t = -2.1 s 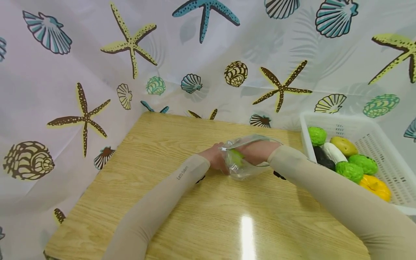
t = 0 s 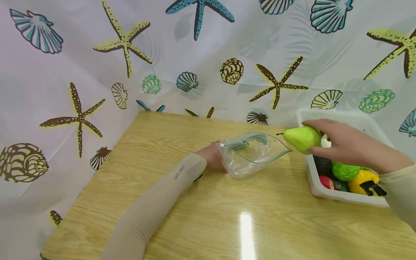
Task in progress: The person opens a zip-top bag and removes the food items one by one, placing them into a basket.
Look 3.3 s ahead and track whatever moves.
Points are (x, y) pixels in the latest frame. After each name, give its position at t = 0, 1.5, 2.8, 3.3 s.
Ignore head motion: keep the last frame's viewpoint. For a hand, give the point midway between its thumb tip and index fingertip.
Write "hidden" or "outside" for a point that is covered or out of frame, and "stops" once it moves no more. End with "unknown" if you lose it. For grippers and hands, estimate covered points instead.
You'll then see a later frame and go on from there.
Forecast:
green pear: (304, 139) (320, 148) stops
clear zip-top bag with green print: (251, 154) (252, 154) (247, 147) (245, 163)
left hand: (228, 161) (228, 159) (222, 129) (232, 126)
right hand: (300, 137) (321, 148) (312, 152) (314, 152)

